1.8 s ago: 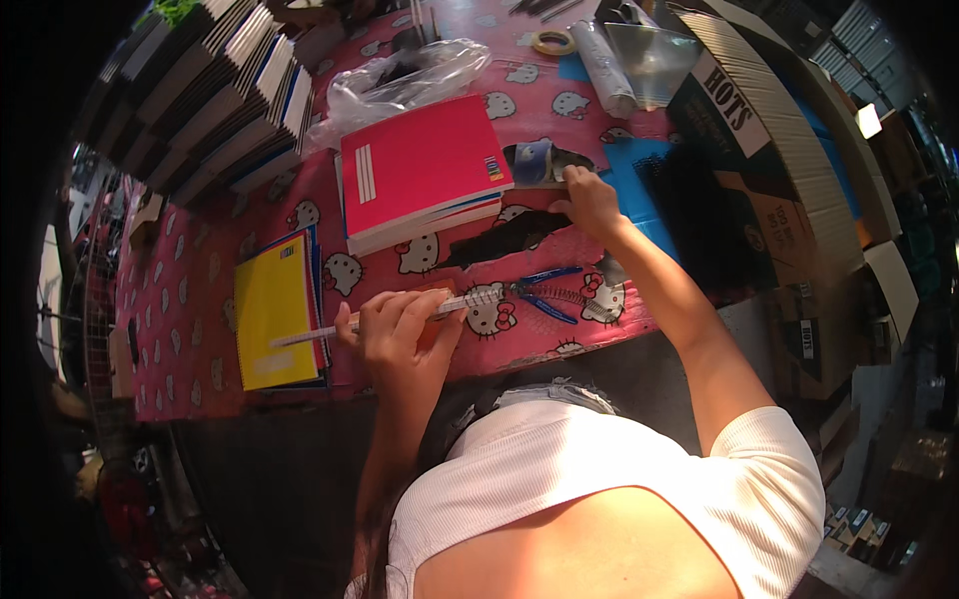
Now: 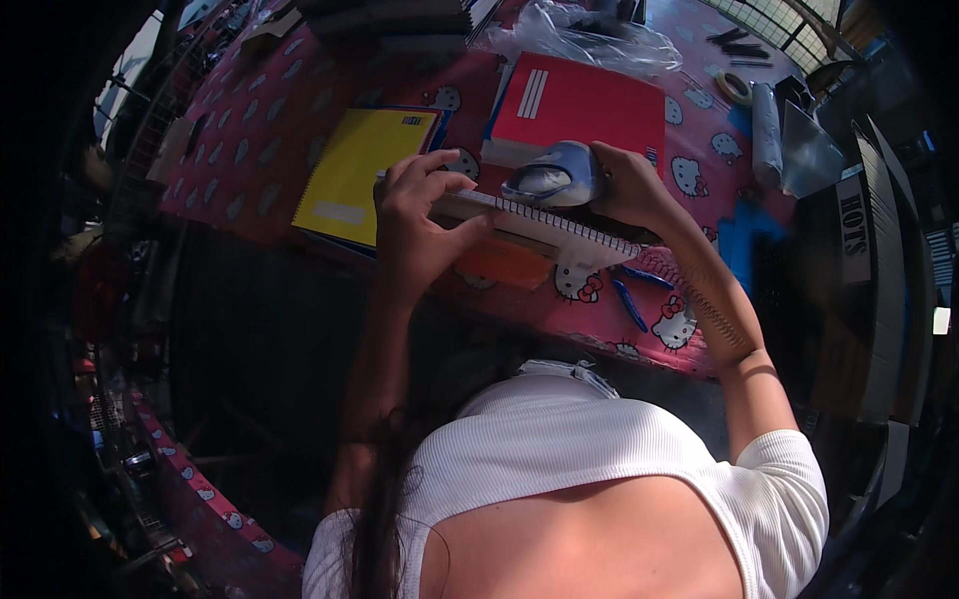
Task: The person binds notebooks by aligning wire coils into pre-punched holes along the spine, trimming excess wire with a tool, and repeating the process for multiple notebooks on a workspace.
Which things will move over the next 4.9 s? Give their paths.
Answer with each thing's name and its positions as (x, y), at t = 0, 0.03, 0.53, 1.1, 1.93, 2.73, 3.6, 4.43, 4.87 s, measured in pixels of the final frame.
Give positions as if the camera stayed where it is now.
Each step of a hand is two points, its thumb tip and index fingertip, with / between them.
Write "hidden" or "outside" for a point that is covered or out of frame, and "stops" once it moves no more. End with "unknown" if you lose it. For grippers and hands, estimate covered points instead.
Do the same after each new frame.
blue and grey slide sandal: (551, 175) (566, 158) (577, 128) (517, 125) (708, 190) stops
blue-handled wire cutters: (632, 291) (632, 291) (632, 291) (632, 291) hidden (638, 309) (502, 303) (634, 318) (634, 318)
white-covered notebook: (532, 232) (530, 233) (539, 229) (539, 227) (456, 206) (552, 222) (595, 238) (355, 178) (355, 178)
black spiral wire coil: (629, 252) (625, 249) (584, 218) (552, 212) (461, 194) (555, 193) (599, 216) (401, 180) (401, 180)
left hand: (491, 223)/(470, 194) (489, 221)/(467, 192) (441, 194)/(412, 161) (408, 194)/(401, 170) (426, 197)/(418, 162) (432, 178)/(435, 155) (501, 217)/(495, 203) (315, 49)/(305, 16) (167, 119)/outside
right hand: (582, 211)/(571, 153) (583, 208)/(569, 151) (544, 186)/(526, 136) (547, 158)/(538, 109) (434, 230)/(456, 191) (633, 322)/(663, 301) (541, 295)/(504, 276) (720, 106)/(732, 107) unknown

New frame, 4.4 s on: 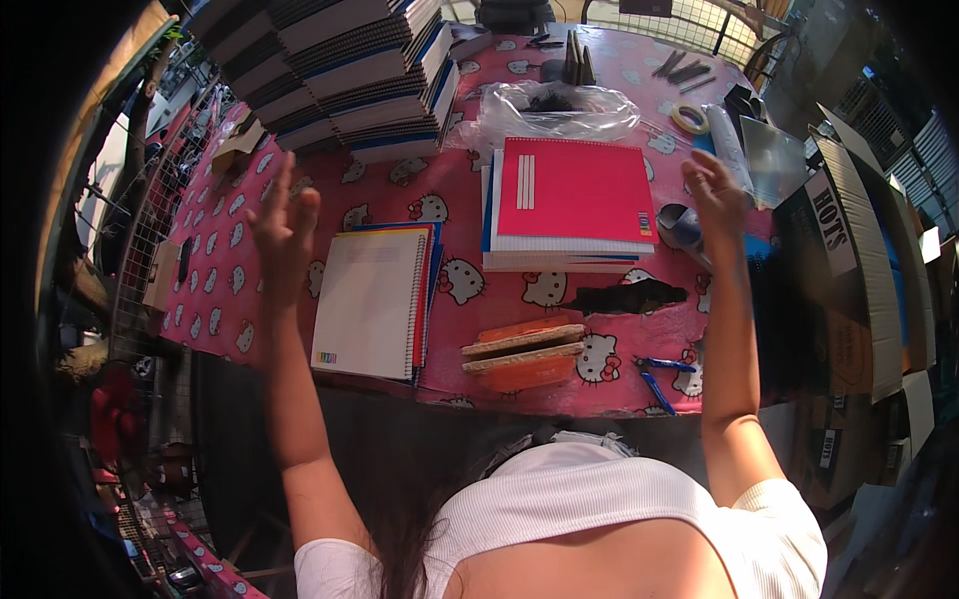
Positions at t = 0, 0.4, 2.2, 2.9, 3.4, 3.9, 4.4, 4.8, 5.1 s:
pink-red notebook: (575, 190) (575, 190) (575, 190) (575, 190) (575, 190) (569, 215) (581, 177) (575, 262) (567, 318)
left hand: (301, 196)/(279, 154) (236, 411)/(181, 218) outside (524, 350)/(536, 317) (523, 317)/(515, 286) (490, 209)/(496, 205) (497, 169)/(485, 140) (477, 283)/(458, 250) (466, 318)/(441, 272)
right hand: (694, 164)/(703, 156) (929, 220)/(935, 186) (630, 196)/(632, 156) (519, 243)/(489, 233) (517, 246)/(488, 233) (540, 297)/(498, 273) (642, 200)/(656, 171) (614, 318)/(624, 290) (606, 341)/(609, 323)

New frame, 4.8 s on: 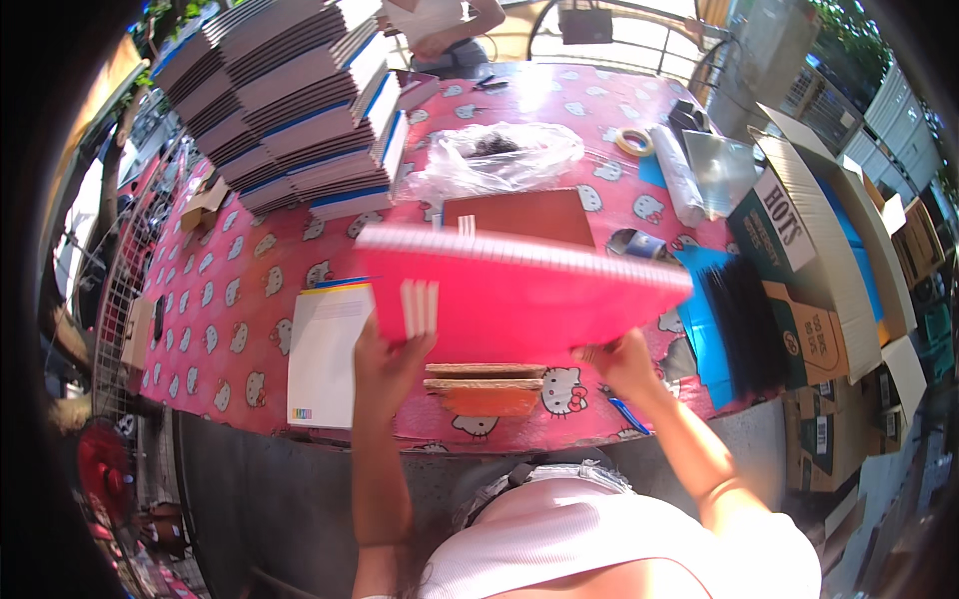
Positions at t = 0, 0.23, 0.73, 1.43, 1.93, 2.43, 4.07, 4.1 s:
blue and grey slide sandal: (641, 247) (641, 247) (641, 247) (641, 247) (641, 247) (641, 247) (622, 313) (593, 332)
pink-red notebook: (517, 299) (525, 354) (533, 360) (524, 367) (516, 368) (507, 368) (483, 379) (487, 375)
black spiral wire coil: hidden hidden hidden (615, 349) (618, 365) (591, 368) (608, 373) (622, 378)
left hand: (428, 331)/(408, 301) (423, 365)/(394, 323) (560, 379)/(561, 339) (561, 370)/(562, 356) (556, 373)/(556, 353) (549, 372)/(549, 358) (542, 378)/(527, 356) (538, 378)/(525, 355)
right hand: (569, 348)/(575, 320) (565, 372)/(564, 354) (706, 291)/(710, 289) (616, 365)/(617, 339) (603, 369)/(606, 345) (591, 376)/(589, 356) (594, 339)/(576, 310) (591, 345)/(569, 313)

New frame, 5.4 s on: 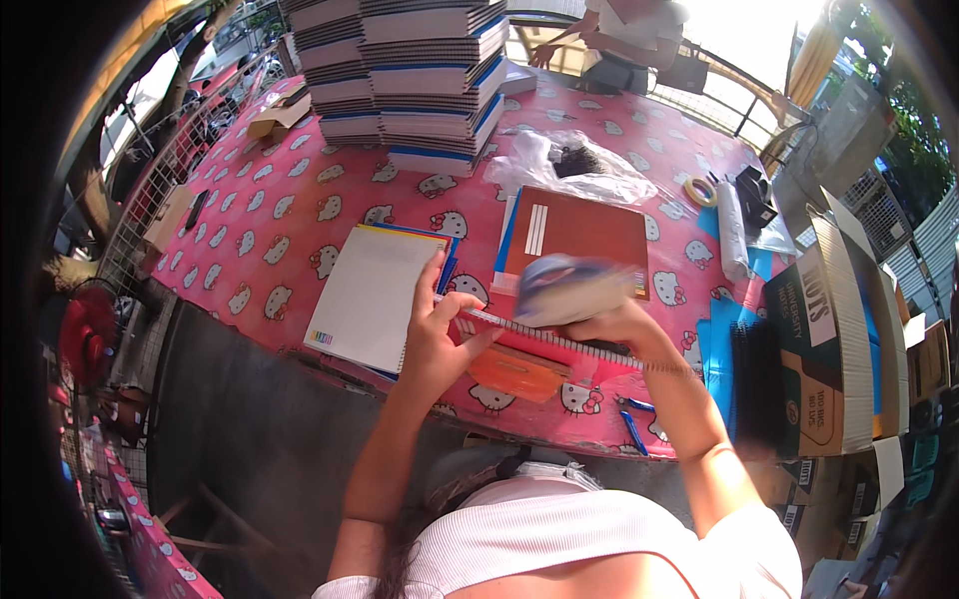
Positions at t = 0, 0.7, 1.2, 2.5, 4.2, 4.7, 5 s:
blue and grey slide sandal: (577, 292) (496, 282) (678, 293) stops
blue-handled wire cutters: (632, 419) (632, 419) (632, 419) (610, 385) (690, 397) stops
pink-red notebook: (539, 344) (533, 347) (541, 349) (572, 307) (372, 296) stops
black spiral wire coil: (577, 346) (554, 347) (556, 335) (580, 277) (421, 306) stops
left hand: (496, 331)/(479, 308) (452, 309)/(440, 282) (445, 301)/(443, 284) (491, 287)/(472, 285) unknown
right hand: (563, 329)/(548, 292) (531, 309)/(515, 274) (643, 366)/(662, 342) (598, 396)/(604, 379) (516, 266)/(499, 258) (519, 268)/(500, 265) (516, 278)/(503, 266)

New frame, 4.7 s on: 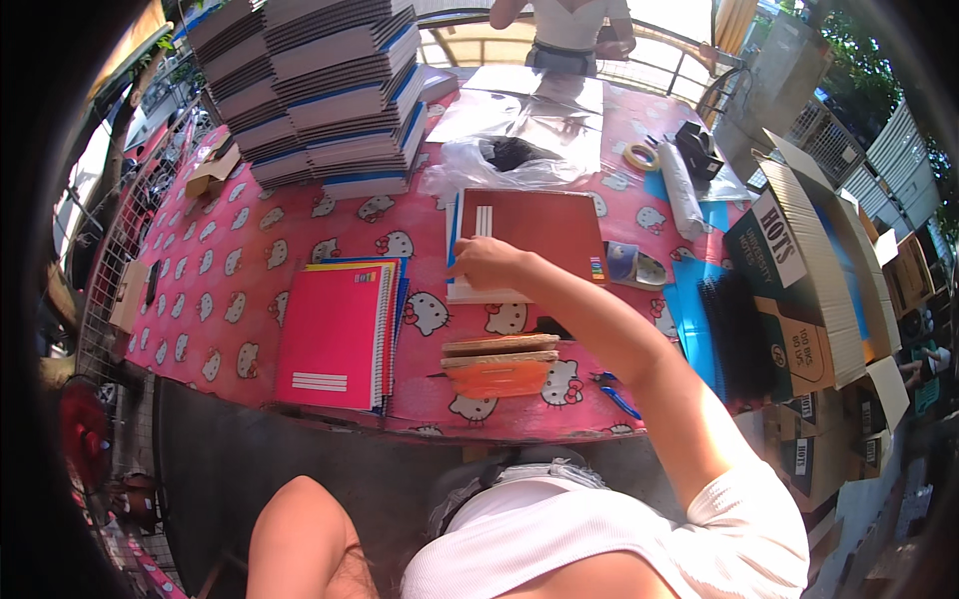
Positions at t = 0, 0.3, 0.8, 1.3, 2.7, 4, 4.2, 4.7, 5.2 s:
brown notebook: (532, 234) (532, 234) (502, 265) (523, 310) (535, 333) (523, 333) (522, 333) (519, 339) (509, 345)
black spiral wire coil: hidden hidden hidden hidden hidden (628, 338) (618, 347) (617, 348) (605, 350)
right hand: (469, 275)/(450, 275) (469, 285)/(453, 276) (486, 350)/(452, 323) (578, 349)/(579, 331) (698, 305)/(707, 302) (641, 346)/(631, 325) (634, 350)/(615, 332) (623, 344)/(618, 329) (599, 356)/(607, 334)

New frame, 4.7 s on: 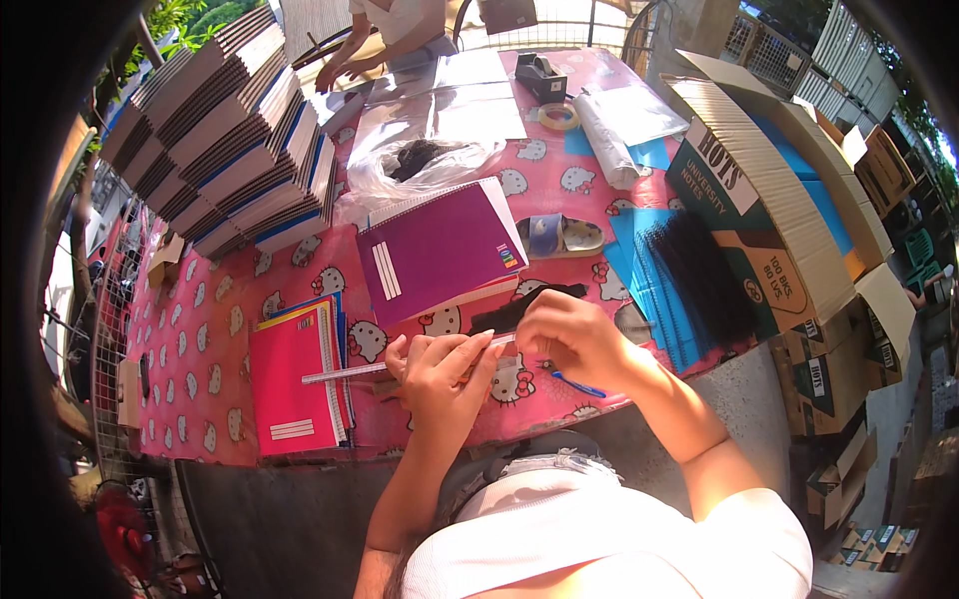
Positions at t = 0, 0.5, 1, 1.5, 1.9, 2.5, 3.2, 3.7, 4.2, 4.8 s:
blue and grey slide sandal: (560, 235) (560, 235) (560, 235) (544, 234) (539, 312) (562, 291) (491, 311) (389, 343) (342, 338) (464, 204)
brown notebook: (408, 362) (405, 368) (404, 368) (410, 380) (402, 381) (406, 374) (426, 375) (421, 378) (424, 369) (422, 362)
black spiral wire coil: (527, 341) (515, 346) (518, 343) (544, 375) (544, 374) (514, 360) (491, 362) (478, 362) (458, 351) (435, 343)
left hand: (494, 351)/(486, 338) (487, 357)/(479, 343) (490, 355)/(476, 348) (495, 387)/(483, 376) (493, 389)/(477, 378) (473, 377)/(451, 359) (412, 378)/(384, 364) (400, 372)/(371, 355) (375, 364)/(340, 352) (341, 369)/(325, 348)
right hand: (535, 334)/(521, 322) (511, 354)/(512, 330) (533, 342)/(512, 323) (557, 251)/(566, 231) (559, 322)/(548, 293) (539, 340)/(518, 302) (499, 342)/(479, 316) (461, 326)/(430, 296) (433, 325)/(411, 298) (515, 230)/(523, 215)

